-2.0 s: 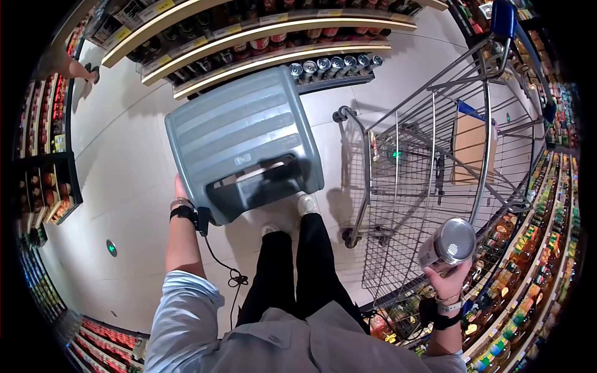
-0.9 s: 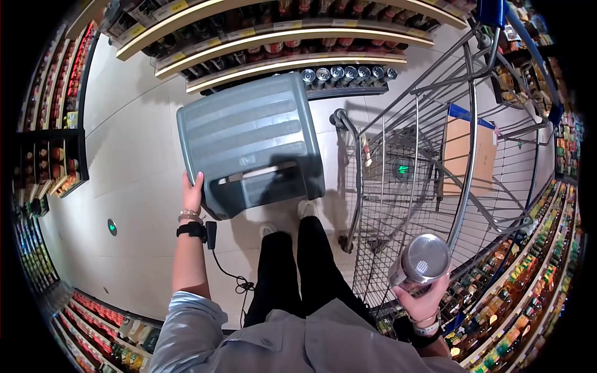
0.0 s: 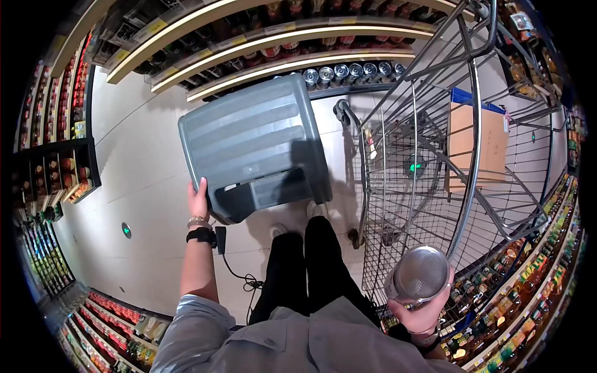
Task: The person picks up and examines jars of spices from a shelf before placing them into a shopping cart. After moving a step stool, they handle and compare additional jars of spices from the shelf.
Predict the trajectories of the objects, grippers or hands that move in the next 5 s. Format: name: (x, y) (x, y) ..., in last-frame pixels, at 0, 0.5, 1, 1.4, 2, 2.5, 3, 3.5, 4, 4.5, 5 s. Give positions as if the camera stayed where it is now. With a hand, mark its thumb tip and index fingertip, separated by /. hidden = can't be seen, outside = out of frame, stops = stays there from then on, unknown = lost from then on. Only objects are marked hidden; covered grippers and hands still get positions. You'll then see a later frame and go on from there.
gray plastic step stool: (255, 147) (259, 146) (263, 144) (266, 134) stops
wire shopping cart with blue handle: (443, 168) (443, 168) (443, 168) (443, 168) (443, 168) (459, 181) (464, 173) (493, 188) (517, 181) (528, 183) (528, 178)
clear star anise jar with silver lid: (418, 278) (421, 272) (419, 263) (414, 249) (374, 317) outside (433, 353) (432, 353) (348, 366) (389, 363) outside
right hand: (391, 302)/(430, 263) (395, 295)/(426, 262) (394, 286)/(440, 249) (392, 275)/(441, 235) (345, 340)/(406, 301) (411, 325)/(437, 320) (430, 306)/(431, 306) (504, 282)/(517, 276) (555, 134)/(561, 132) (547, 223)/(554, 209) (545, 223)/(546, 217)

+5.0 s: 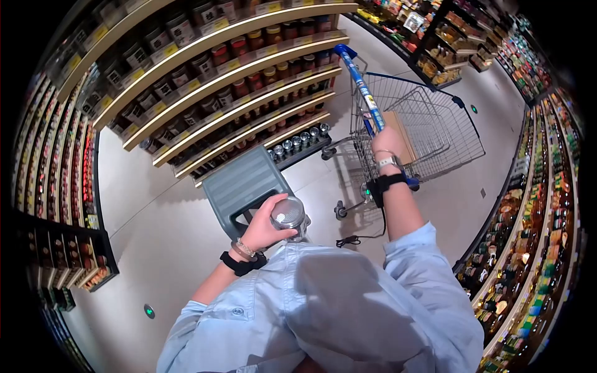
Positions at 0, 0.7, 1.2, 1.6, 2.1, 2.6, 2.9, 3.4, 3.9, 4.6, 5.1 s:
wire shopping cart with blue handle: (415, 131) (391, 134) (374, 137) (364, 140) (365, 130) (368, 100) (373, 82) (369, 78) stops
clear star anise jar with silver lid: (290, 218) (242, 247) (212, 264) (189, 269) (193, 238) (150, 106) (128, 13) hidden hidden hidden hidden
right hand: (380, 131)/(382, 130) (351, 144)/(364, 150) (341, 147)/(358, 151) (339, 151)/(358, 150) (346, 166)/(362, 149) (334, 159)/(343, 155) (333, 161)/(341, 159) (334, 158)/(347, 154) (335, 150)/(349, 146) (334, 148)/(348, 144) (306, 84)/(319, 76)

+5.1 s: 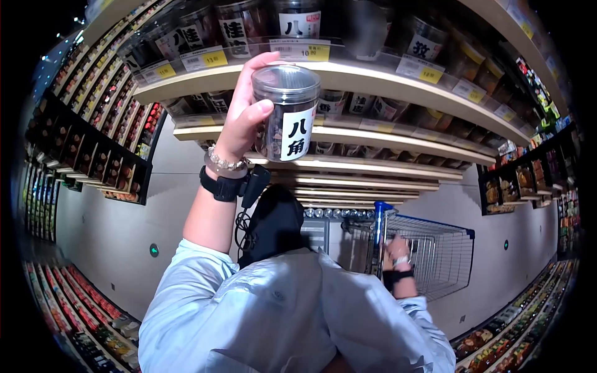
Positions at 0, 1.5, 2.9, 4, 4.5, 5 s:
clear star anise jar with silver lid: (286, 112) (401, 246) hidden hidden hidden (413, 237)
clear star anise jar with silver lid: (368, 32) (368, 32) (368, 32) (276, 153) (296, 172) (339, 197)
clear star anise jar with silver lid: (298, 19) (298, 19) (298, 19) (294, 11) (339, 6) (445, 202)
left hand: (270, 99)/(275, 51) (330, 237)/(339, 227) (285, 156)/(289, 136) (272, 190)/(215, 124) (282, 204)/(245, 143) (346, 221)/(345, 163)
right hand: (381, 240)/(393, 235) (397, 245)/(414, 244) (374, 41)/(393, 15) (261, 19)/outside (300, 22)/outside (455, 199)/(475, 191)

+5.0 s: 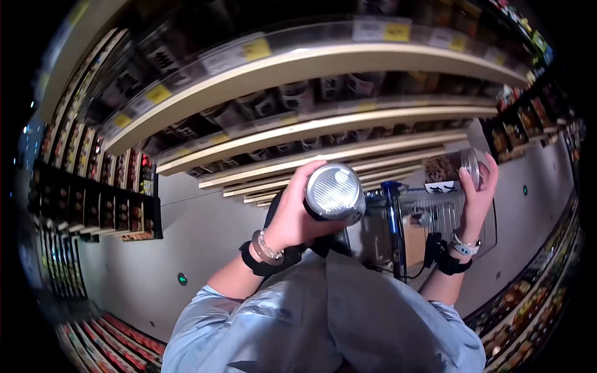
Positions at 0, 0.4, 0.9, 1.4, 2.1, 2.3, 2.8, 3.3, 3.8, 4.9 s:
clear star anise jar with silver lid: (333, 196) (355, 194) (323, 191) (293, 203) (285, 214) (281, 232) (308, 254) (306, 261) (309, 252) (308, 247)
clear star anise jar with silver lid: (452, 172) (451, 189) (478, 161) (454, 140) (439, 149) (385, 174) (336, 191) (338, 198) (346, 206) (339, 197)
left hand: (343, 223)/(325, 161) (362, 214)/(345, 154) (324, 209)/(306, 153) (286, 221)/(277, 167) (282, 218)/(272, 173) (263, 245)/(289, 190) (291, 271)/(333, 206) (288, 281)/(337, 219) (276, 255)/(334, 196) (286, 237)/(325, 204)
right hand: (462, 168)/(483, 152) (459, 190)/(483, 175) (509, 173)/(494, 152) (478, 137)/(461, 121) (470, 148)/(442, 121) (418, 156)/(399, 135) (333, 194)/(344, 166) (347, 199)/(350, 176) (350, 192)/(352, 174) (348, 197)/(343, 173)

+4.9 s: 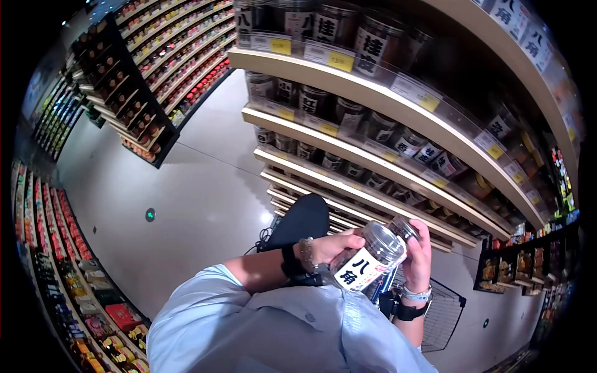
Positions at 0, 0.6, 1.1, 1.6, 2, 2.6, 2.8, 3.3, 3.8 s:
clear star anise jar with silver lid: (368, 257) (373, 241) (371, 250) (349, 257) (338, 263) (362, 294) (392, 313) (383, 327) (398, 321)
clear star anise jar with silver lid: (401, 233) (418, 270) (414, 314) (400, 316) (396, 310) stops
left hand: (361, 240)/(387, 233) (376, 214)/(390, 230) (384, 223)/(391, 244) (374, 238)/(372, 251) (369, 248)/(360, 257) (361, 300)/(383, 277) (357, 297)/(375, 284) (353, 285)/(365, 279) (366, 272)/(377, 261)
right hand: (411, 236)/(411, 218) (438, 267)/(437, 259) (421, 315)/(423, 316) (404, 312)/(412, 325) (395, 307)/(406, 318) (380, 298)/(390, 286) (407, 315)/(407, 314) (386, 323)/(392, 334) (416, 306)/(424, 310)

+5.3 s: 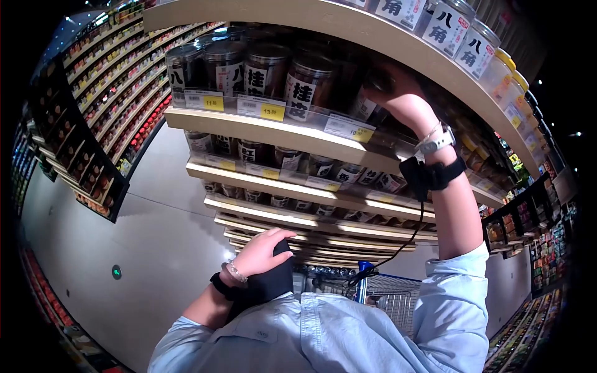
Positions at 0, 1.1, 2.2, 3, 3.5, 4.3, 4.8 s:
clear star anise jar with silver lid: (372, 98) (278, 239) (284, 248) (314, 263) (343, 270) (335, 281) (335, 284)
clear star anise jar with silver lid: hidden hidden hidden (471, 162) (422, 327) (370, 302) (372, 301)
left hand: (291, 253)/(295, 233) (296, 268)/(275, 219) (295, 275)/(276, 226) (325, 294)/(316, 241) (341, 297)/(345, 264) (340, 299)/(331, 275) (338, 300)/(334, 280)
right hand: (365, 90)/(379, 62) (357, 59)/(353, 51) (336, 47)/(335, 29) (460, 179)/(515, 172) (428, 320)/(440, 322) (363, 300)/(377, 300) (366, 299)/(381, 301)

